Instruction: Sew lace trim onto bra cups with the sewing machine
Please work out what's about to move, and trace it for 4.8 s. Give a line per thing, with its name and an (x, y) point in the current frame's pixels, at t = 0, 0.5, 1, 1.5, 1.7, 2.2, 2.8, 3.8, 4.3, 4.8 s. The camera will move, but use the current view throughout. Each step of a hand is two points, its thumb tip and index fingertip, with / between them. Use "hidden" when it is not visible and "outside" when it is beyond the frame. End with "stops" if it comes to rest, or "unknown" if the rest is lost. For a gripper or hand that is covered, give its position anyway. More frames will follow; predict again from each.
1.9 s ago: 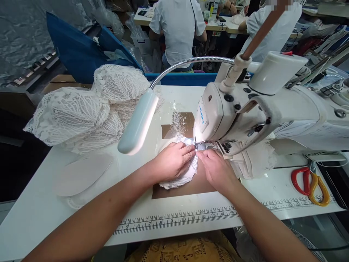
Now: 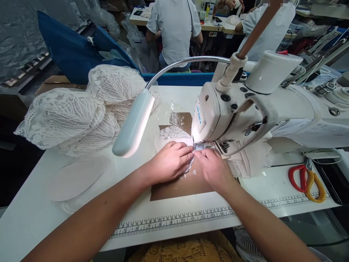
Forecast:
lace-trimmed padded bra cup: (176, 147) (176, 145) (176, 144) (176, 143) (177, 143) (176, 141) (172, 136) (159, 136) stops
lace-trimmed padded bra cup: (78, 180) (78, 180) (78, 180) (78, 180) (78, 180) (78, 180) (78, 180) (81, 205) (185, 182) (184, 182)
left hand: (190, 164)/(195, 155) (190, 165)/(195, 156) (191, 161)/(194, 150) (191, 163)/(197, 162) (190, 163)/(194, 161) (190, 161)/(194, 154) (185, 149)/(189, 142) (79, 189)/(77, 187) (183, 168)/(191, 155) (190, 159)/(192, 152)
right hand: (206, 161)/(194, 152) (206, 165)/(193, 159) (207, 160)/(195, 152) (206, 163)/(195, 158) (207, 165)/(195, 160) (206, 162)/(195, 154) (205, 161)/(195, 154) (205, 162)/(198, 157) (199, 177)/(197, 180) (198, 176)/(203, 184)

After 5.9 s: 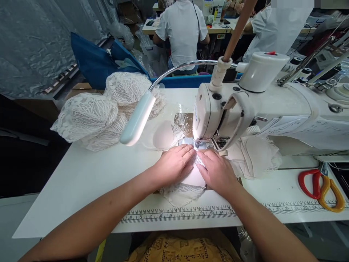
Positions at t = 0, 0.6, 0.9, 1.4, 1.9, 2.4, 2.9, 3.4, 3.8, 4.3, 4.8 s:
lace-trimmed padded bra cup: (184, 176) (181, 168) (181, 167) (180, 165) (180, 165) (178, 159) (179, 160) (181, 155) (180, 150) (179, 146) (179, 143)
left hand: (193, 164)/(196, 151) (189, 158)/(193, 153) (193, 168)/(196, 160) (191, 166)/(194, 159) (190, 164)/(195, 157) (190, 159)/(197, 155) (189, 160)/(197, 154) (189, 157)/(197, 151) (190, 155)/(196, 148) (189, 160)/(194, 151) (187, 159)/(197, 153)
right hand: (199, 163)/(197, 152) (204, 158)/(199, 152) (209, 158)/(200, 153) (208, 160)/(197, 155) stops

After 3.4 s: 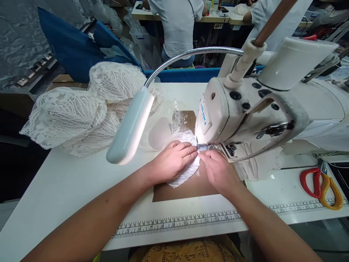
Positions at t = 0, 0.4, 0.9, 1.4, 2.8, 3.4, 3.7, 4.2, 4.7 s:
lace-trimmed padded bra cup: (182, 159) (181, 153) (179, 148) (180, 146) (179, 143) (178, 141) (178, 140) (176, 138) (175, 139)
left hand: (191, 161)/(200, 154) (192, 158)/(197, 150) (191, 164)/(196, 154) (189, 162)/(199, 155) (194, 164)/(196, 148) (193, 164)/(198, 154) (192, 161)/(198, 154) (188, 155)/(198, 150) (189, 155)/(193, 147)
right hand: (210, 162)/(197, 154) (210, 161)/(197, 155) (209, 161)/(197, 153) (209, 163)/(198, 156) (213, 169)/(199, 165) (211, 169)/(199, 166) (210, 169)/(199, 165) (211, 162)/(198, 154) (210, 163)/(197, 152)

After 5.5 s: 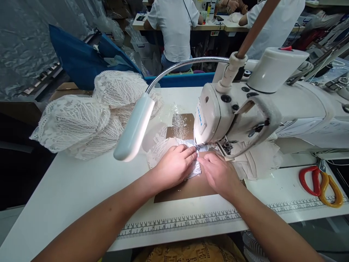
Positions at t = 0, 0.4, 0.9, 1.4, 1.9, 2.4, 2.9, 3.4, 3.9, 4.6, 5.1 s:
lace-trimmed padded bra cup: (173, 155) (174, 155) (175, 152) (176, 151) (176, 152) (175, 150) (173, 146) (172, 143) (171, 141) (170, 181) (172, 177)
left hand: (195, 164)/(198, 156) (195, 164)/(199, 153) (188, 166)/(189, 168) (195, 167)/(186, 166) (193, 163)/(189, 168) (194, 167)/(197, 158) (190, 163)/(196, 158) (185, 157)/(194, 152) (187, 155)/(191, 145) (180, 195)/(188, 190) (176, 165)/(179, 146)
right hand: (207, 165)/(198, 159) (206, 163)/(198, 159) (207, 162)/(199, 156) (203, 158)/(200, 160) (200, 164)/(199, 168) (204, 168)/(201, 170) (206, 167)/(198, 163) (208, 164)/(198, 156) (206, 164)/(197, 156) (248, 205)/(235, 192) (249, 203)/(238, 191)

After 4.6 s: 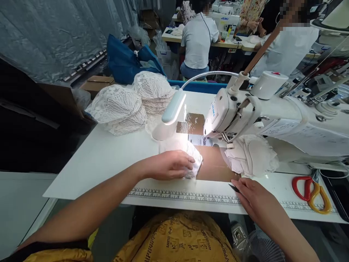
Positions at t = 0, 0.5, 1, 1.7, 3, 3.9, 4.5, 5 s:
lace-trimmed padded bra cup: (181, 158) (181, 159) (179, 160) (180, 159) (180, 161) (183, 174) stops
small black thread snips: (235, 188) (237, 186) (228, 173) (212, 154) (209, 168) (204, 160) (203, 156) (201, 157)
left hand: (187, 169)/(194, 167) (186, 149)/(190, 136) (184, 150)/(189, 142) (186, 142)/(183, 146) (177, 148)/(179, 150) (192, 159)/(197, 151) (194, 157)/(196, 160) (197, 160)/(189, 164)
right hand: (241, 192)/(231, 181) (242, 191)/(234, 182) (222, 171)/(217, 164) (204, 159)/(203, 161) (207, 165)/(203, 166) (195, 161)/(197, 162) (203, 156)/(198, 155) (197, 157)/(196, 157)

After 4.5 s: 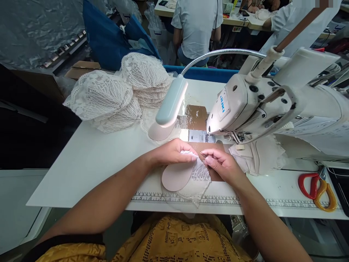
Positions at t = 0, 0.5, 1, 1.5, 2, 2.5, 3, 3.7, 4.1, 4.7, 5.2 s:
lace-trimmed padded bra cup: (161, 130) (161, 130) (161, 130) (161, 130) (161, 130) (160, 134) (165, 163) (166, 167) (164, 180) (171, 179) (171, 180)
lace-trimmed padded bra cup: (183, 178) (184, 180) (194, 180) (184, 185) (188, 186) (185, 183) (215, 189) stops
small black thread snips: (207, 156) (205, 158) (215, 158) (208, 169) (200, 162) (210, 164) (222, 166) (201, 157) (203, 158) (203, 154) (199, 155)
left hand: (197, 159)/(199, 160) (200, 163)/(191, 167) (180, 150)/(176, 155) (191, 170)/(191, 166) (198, 165)/(196, 170) (177, 138)/(176, 131) (183, 147)/(184, 146) (194, 164)/(198, 144) (195, 165)/(194, 161) (193, 158)/(195, 162) (195, 161)/(190, 166)
right hand: (207, 157)/(201, 155) (199, 158)/(198, 157) (205, 161)/(203, 163) (201, 175)/(201, 172) (199, 165)/(195, 160) (194, 180)/(185, 180) (212, 168)/(208, 164) (191, 160)/(191, 164) (193, 160)/(193, 163) (200, 157)/(196, 152) (196, 157)/(195, 154)

